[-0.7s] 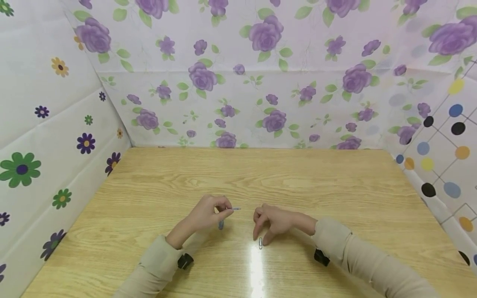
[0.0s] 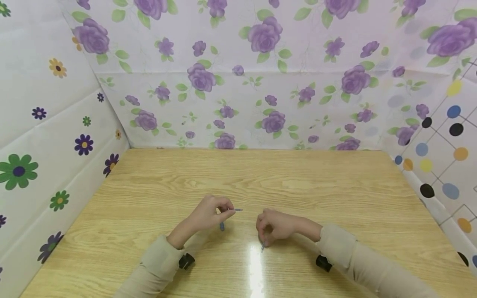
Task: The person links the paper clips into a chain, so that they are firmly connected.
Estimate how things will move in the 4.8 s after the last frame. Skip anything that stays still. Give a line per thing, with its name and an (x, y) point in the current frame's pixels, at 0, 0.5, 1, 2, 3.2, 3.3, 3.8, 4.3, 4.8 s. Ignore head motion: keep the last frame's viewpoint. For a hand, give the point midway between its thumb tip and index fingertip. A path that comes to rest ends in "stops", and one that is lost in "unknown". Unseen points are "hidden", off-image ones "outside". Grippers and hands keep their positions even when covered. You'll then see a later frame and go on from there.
chain of blue paper clips: (222, 223) (225, 222) (228, 219) (236, 213) (242, 204) (242, 204) (245, 214) (236, 222) (233, 220)
single blue paper clip: (263, 248) (266, 229) (273, 214) (263, 189) (261, 188) (261, 190) (260, 190) hidden hidden
left hand: (231, 211) (236, 212) (240, 208) (247, 196) (250, 194) (250, 194) (252, 195) (239, 203) (220, 213)
right hand: (261, 242) (263, 228) (268, 214) (260, 184) (260, 187) (261, 187) (259, 187) (247, 186) (226, 197)

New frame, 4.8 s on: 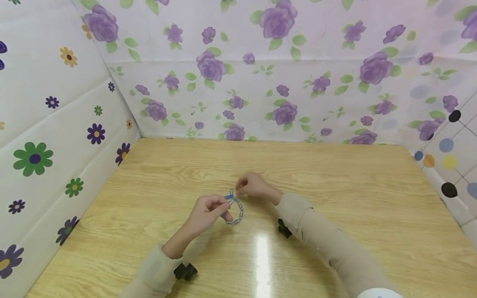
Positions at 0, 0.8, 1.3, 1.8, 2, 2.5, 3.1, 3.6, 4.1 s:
chain of blue paper clips: (240, 214) (232, 206) (243, 206) (253, 202) (261, 197) (266, 208) (271, 213) stops
left hand: (227, 206) (221, 204) (224, 206) (229, 212) (232, 214) (236, 200) (255, 187) (262, 188) (266, 189)
right hand: (234, 190) (232, 183) (249, 172) (273, 163) (285, 158) (289, 167) (286, 178) (279, 187) (276, 187)

